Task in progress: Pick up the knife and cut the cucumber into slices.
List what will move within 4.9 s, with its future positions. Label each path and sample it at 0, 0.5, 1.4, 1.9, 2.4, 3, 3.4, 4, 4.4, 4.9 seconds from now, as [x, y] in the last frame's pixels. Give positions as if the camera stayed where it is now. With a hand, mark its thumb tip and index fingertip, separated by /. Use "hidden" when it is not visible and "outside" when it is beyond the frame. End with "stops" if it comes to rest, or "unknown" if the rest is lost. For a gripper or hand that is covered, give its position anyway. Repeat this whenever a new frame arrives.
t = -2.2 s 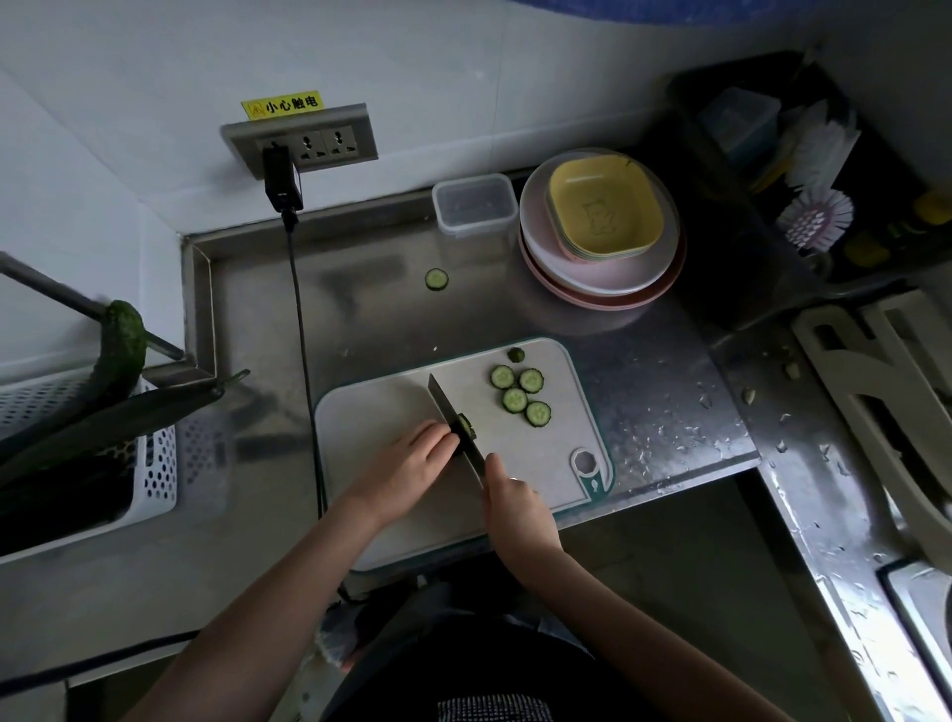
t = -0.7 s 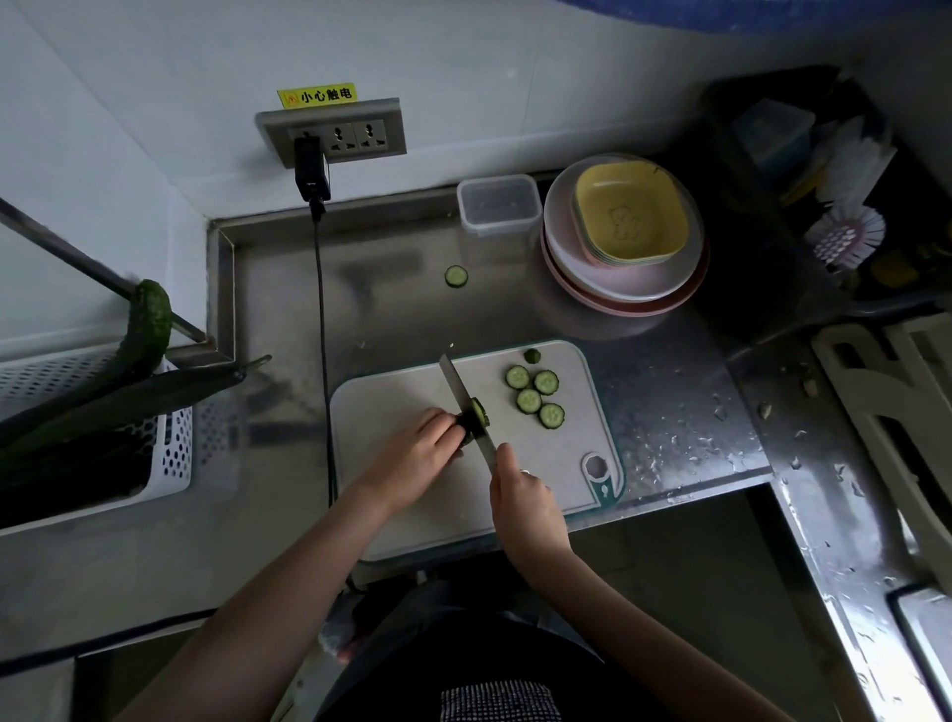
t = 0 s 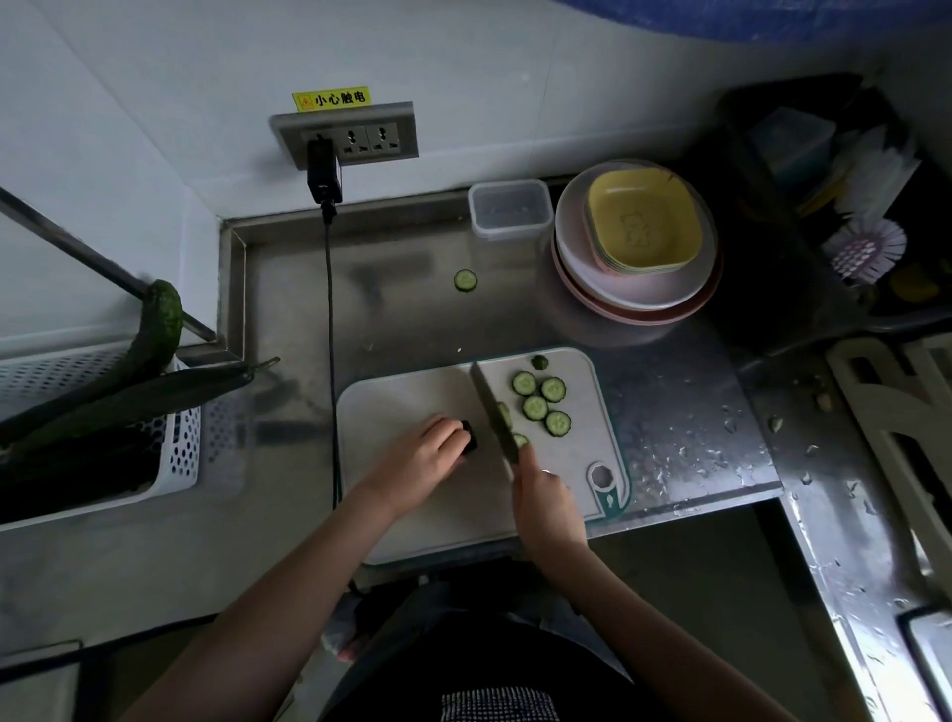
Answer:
kitchen knife with black handle: [498, 424] [485, 422] [475, 422] [467, 426] [516, 425] [482, 421] [474, 420] [467, 429] [489, 424] [467, 419]
partly sliced cucumber piece: [454, 441] [455, 445] [449, 448] [447, 443] [452, 445] [448, 454] [442, 454] [441, 450] [435, 446] [429, 450]
right hand: [522, 470]/[520, 460] [507, 468]/[508, 459] [496, 474]/[497, 469] [493, 480]/[491, 475] [537, 475]/[535, 467] [500, 462]/[501, 463] [494, 465]/[496, 469] [483, 475]/[484, 472] [510, 471]/[507, 463] [487, 461]/[487, 455]

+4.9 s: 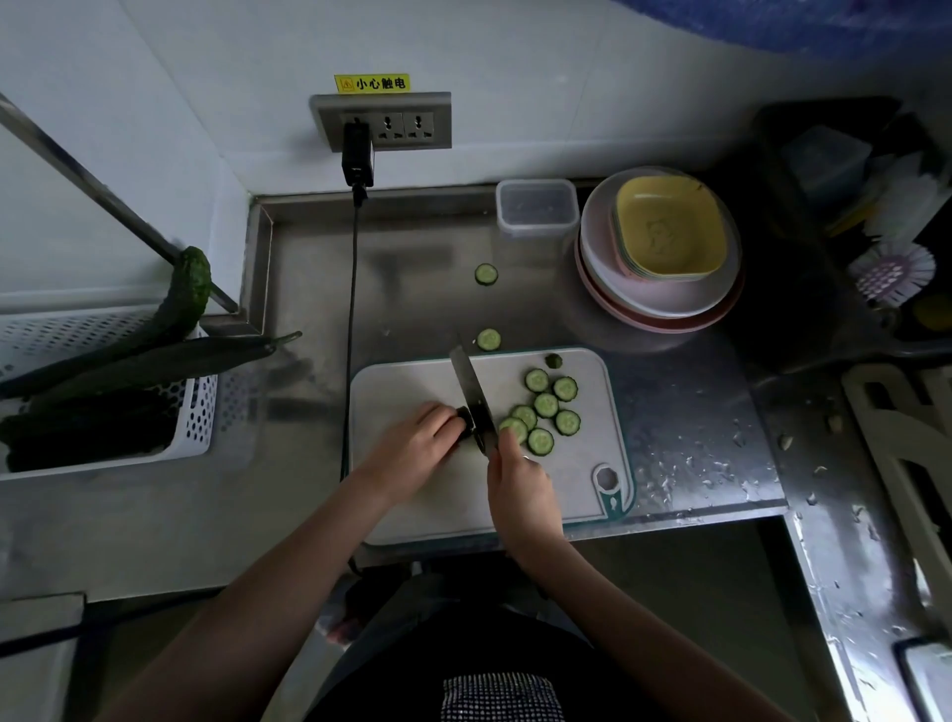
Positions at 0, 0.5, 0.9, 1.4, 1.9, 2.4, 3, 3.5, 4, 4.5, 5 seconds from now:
kitchen knife with black handle: [479, 409] [545, 401] [570, 411] [588, 413] [602, 417] [595, 422] [536, 416] [505, 414] [496, 417] stops
partly sliced cucumber piece: [452, 427] [443, 420] [430, 416] [430, 416] [430, 416] [430, 416] [431, 414] [475, 448] [479, 450] [483, 451] [487, 445]
round cucumber slice: hidden [479, 445] [496, 435] [517, 423] [529, 417] [552, 413] stops
left hand: [458, 433]/[456, 425] [454, 449]/[468, 435] [466, 460]/[479, 456] [517, 435]/[510, 398] [522, 453]/[510, 414] [502, 428]/[504, 395] [436, 421]/[419, 392] [470, 444]/[473, 414] [470, 465]/[468, 431] stops
right hand: [496, 452]/[496, 446] [543, 435]/[545, 450] [576, 447]/[579, 469] [603, 459]/[617, 458] [612, 464]/[629, 445] [606, 462]/[621, 444] [554, 457]/[559, 446] [527, 464]/[524, 458] [517, 463]/[520, 462] [516, 471]/[511, 451] [520, 476]/[512, 459]

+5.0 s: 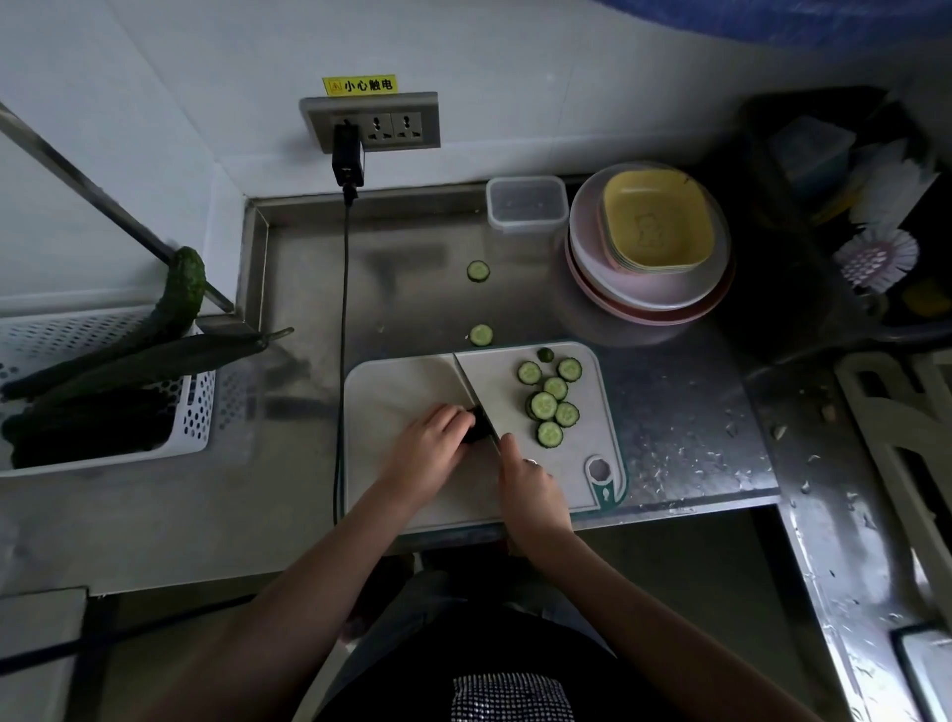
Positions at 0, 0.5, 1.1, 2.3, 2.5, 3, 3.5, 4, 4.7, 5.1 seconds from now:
right hand: [512, 467]/[504, 451] [510, 459]/[510, 458] [508, 458]/[508, 458] [503, 462]/[499, 444] [524, 461]/[512, 433] [506, 454]/[509, 452] [502, 456]/[505, 454] [500, 459]/[503, 456] [507, 447]/[505, 445] [495, 450]/[495, 446]

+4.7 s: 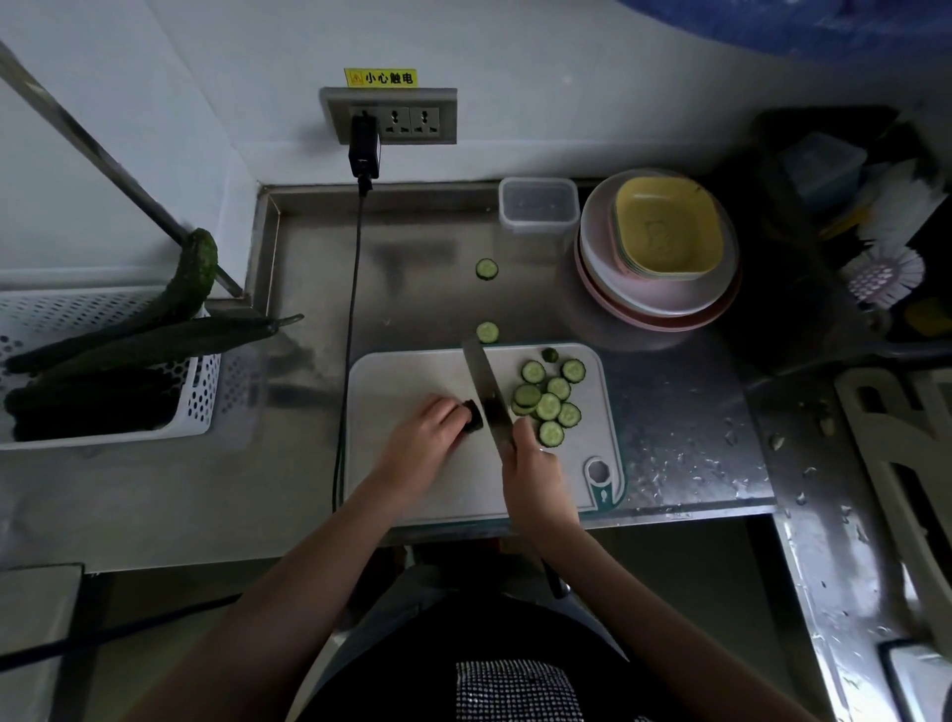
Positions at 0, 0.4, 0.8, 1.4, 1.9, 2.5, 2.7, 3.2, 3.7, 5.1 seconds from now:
kitchen knife with black handle: [492, 402] [480, 400] [476, 407] [510, 408] [478, 410] [487, 418] [494, 409] [475, 409] [477, 418] [473, 406]
left hand: [462, 438]/[463, 421] [463, 440]/[460, 422] [462, 428]/[457, 424] [443, 451]/[453, 427] [440, 450]/[452, 429] [433, 454]/[450, 430] [433, 457]/[449, 431] [432, 453]/[451, 428] [432, 452]/[449, 429] [438, 447]/[447, 425]
right hand: [509, 444]/[508, 442] [498, 446]/[497, 442] [496, 458]/[494, 450] [523, 454]/[522, 450] [494, 458]/[494, 450] [504, 460]/[504, 458] [510, 457]/[510, 451] [494, 455]/[495, 444] [496, 471]/[496, 467] [492, 457]/[493, 443]

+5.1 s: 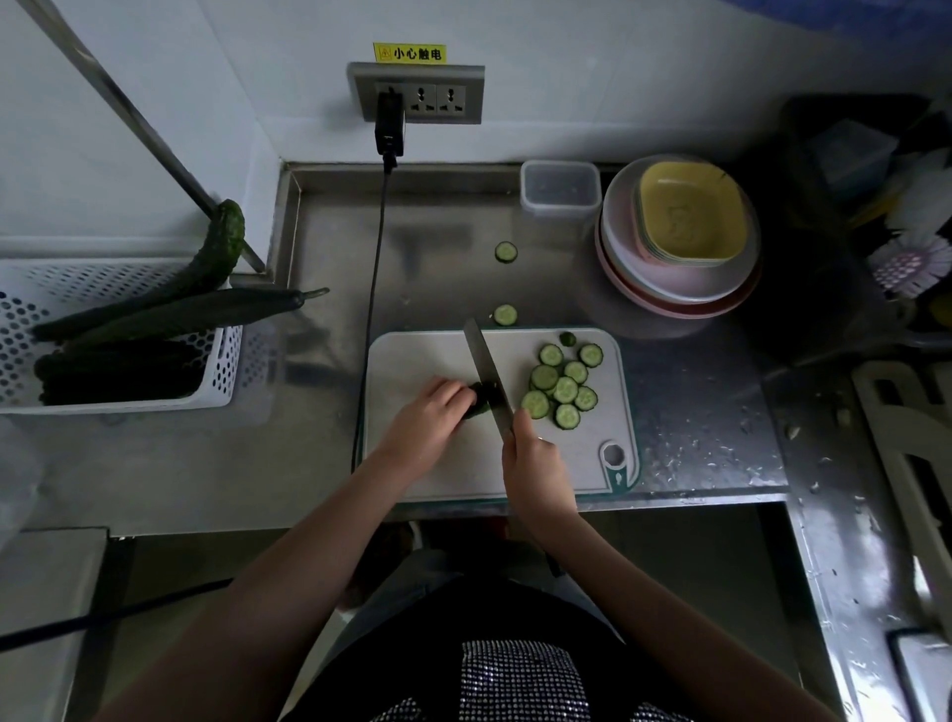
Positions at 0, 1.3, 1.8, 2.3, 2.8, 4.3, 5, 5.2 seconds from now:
kitchen knife with black handle: [492, 386] [527, 411] [558, 422] [568, 430] [493, 401] [509, 383] [482, 387] [479, 390]
left hand: [455, 426]/[465, 404] [510, 438]/[511, 397] [529, 408]/[511, 396] [521, 383]/[512, 369] [440, 441]/[456, 404] [453, 422]/[467, 405] stops
right hand: [511, 436]/[511, 423] [550, 454]/[559, 425] [583, 487]/[594, 452] [599, 466]/[604, 454] [515, 446]/[519, 440] [523, 425]/[525, 434] [497, 433]/[503, 436] [494, 436]/[498, 435]

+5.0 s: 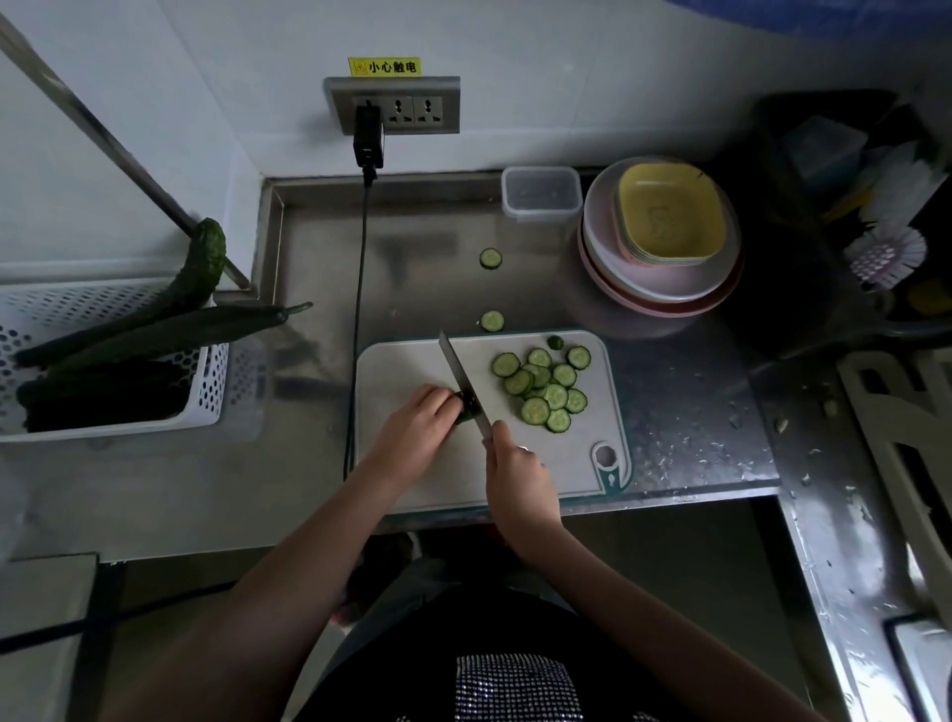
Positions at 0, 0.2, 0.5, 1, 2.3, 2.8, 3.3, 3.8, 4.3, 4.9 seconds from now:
kitchen knife with black handle: [470, 395] [468, 397] [468, 401] [493, 391] [478, 395] [476, 397] [482, 401] [491, 398] [479, 398] [478, 402]
right hand: [487, 440]/[494, 442] [485, 443]/[489, 442] [498, 459]/[493, 447] [507, 433]/[509, 436] [498, 439]/[506, 442] [498, 442]/[503, 443] [504, 441]/[512, 447] [511, 440]/[516, 449] [499, 442]/[507, 445] [513, 456]/[509, 449]

